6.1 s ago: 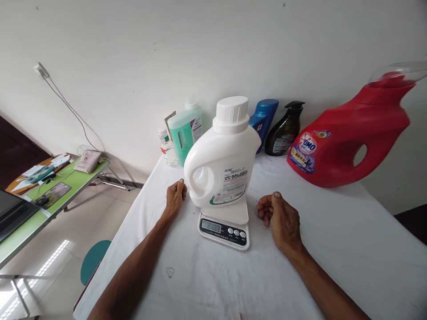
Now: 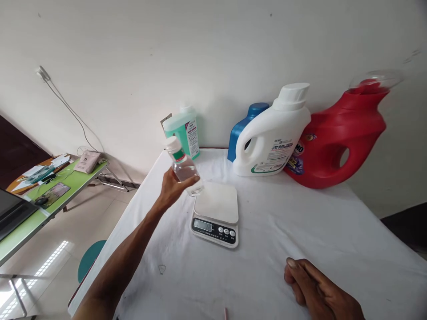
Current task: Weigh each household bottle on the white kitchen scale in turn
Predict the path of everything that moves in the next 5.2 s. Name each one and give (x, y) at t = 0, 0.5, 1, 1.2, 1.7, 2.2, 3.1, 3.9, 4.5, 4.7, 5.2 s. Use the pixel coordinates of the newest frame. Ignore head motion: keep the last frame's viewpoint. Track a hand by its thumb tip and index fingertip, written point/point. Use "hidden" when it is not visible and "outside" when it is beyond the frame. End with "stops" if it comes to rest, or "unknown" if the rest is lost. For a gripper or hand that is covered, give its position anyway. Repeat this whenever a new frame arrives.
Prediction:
small clear bottle with white cap: (185, 169) (215, 175) (215, 175) (215, 175) (215, 175) (215, 175) (211, 173) (301, 161) (299, 164) stops
left hand: (198, 177)/(192, 169) (228, 191)/(214, 175) (177, 176)/(186, 181) (179, 178)/(187, 185) (182, 179)/(188, 186) (186, 178)/(190, 186) (226, 186)/(216, 168) (324, 174)/(296, 160) (254, 157)/(239, 149) (182, 141)/(167, 137) (182, 132)/(177, 143)

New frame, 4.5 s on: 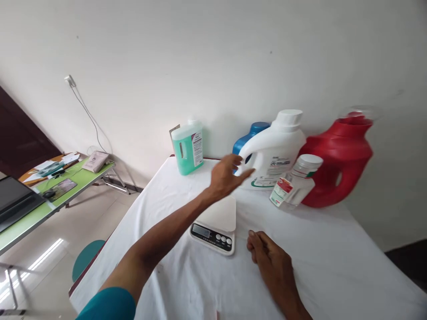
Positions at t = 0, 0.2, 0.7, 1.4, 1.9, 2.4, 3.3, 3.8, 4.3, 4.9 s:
translucent jug of green liquid: (188, 148) (188, 148) (190, 148) (183, 160) (218, 172) stops
left hand: (253, 170)/(240, 162) (189, 149)/(175, 145) (190, 141)/(183, 151) (174, 155)/(163, 166) (205, 166)/(192, 176) (206, 167)/(192, 178) (177, 180)/(183, 194) (181, 181)/(184, 195) (183, 182)/(184, 195) (185, 183)/(184, 196)

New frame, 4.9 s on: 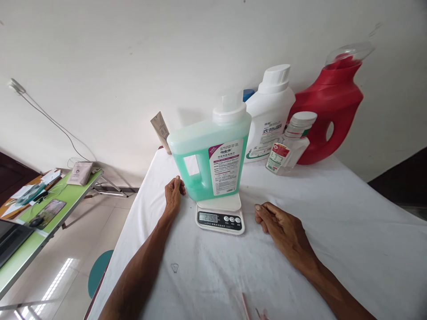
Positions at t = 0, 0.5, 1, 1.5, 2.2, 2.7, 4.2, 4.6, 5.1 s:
translucent jug of green liquid: (213, 154) (213, 154) (213, 159) (292, 143) (338, 153) (329, 153) stops
beige squeeze tube: (161, 132) (161, 132) (161, 132) (161, 132) (161, 132) (161, 132) (213, 162) stops
left hand: (180, 175)/(182, 189) (168, 169)/(180, 177) (199, 144)/(189, 160) (281, 120)/(252, 143) (333, 143)/(298, 142) (171, 133)/(144, 129) (228, 178)/(221, 169) (185, 180)/(184, 174) (151, 175)/(141, 174)
right hand: (255, 205)/(262, 223) (256, 204)/(262, 223) (265, 203)/(269, 225) (264, 213)/(275, 236) (262, 212)/(272, 235) (259, 210)/(270, 233) (260, 208)/(267, 233) stops

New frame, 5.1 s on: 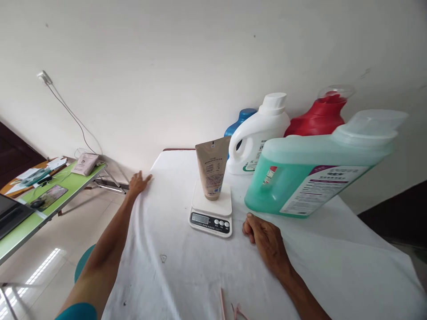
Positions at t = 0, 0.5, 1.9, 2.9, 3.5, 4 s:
beige squeeze tube: (212, 167) (212, 167) (212, 167) (211, 165) (284, 200) (306, 205)
left hand: (154, 173)/(144, 170) (174, 176)/(181, 185) (187, 187)/(187, 193) (218, 184)/(214, 176) (302, 229)/(290, 215) (316, 235)/(291, 216)
right hand: (248, 213)/(252, 236) (247, 212)/(251, 235) (245, 212)/(249, 234) (282, 269)/(305, 299) (280, 270)/(301, 297) (279, 271)/(303, 300)

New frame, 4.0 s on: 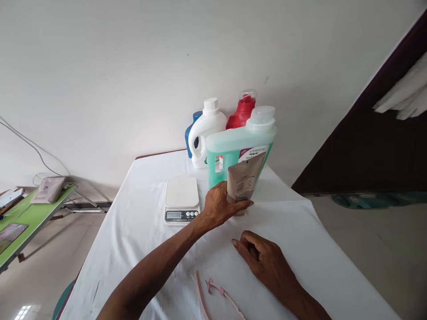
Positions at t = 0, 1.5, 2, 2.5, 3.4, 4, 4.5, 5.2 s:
blue plastic bottle: (191, 132) (191, 132) (189, 133) (156, 155) (175, 173) stops
left hand: (252, 202)/(237, 193) (195, 140)/(189, 137) (194, 138)/(188, 139) (156, 159)/(152, 156) (172, 183)/(168, 172) (146, 186)/(158, 191) (152, 187)/(160, 193) (150, 188)/(160, 193)

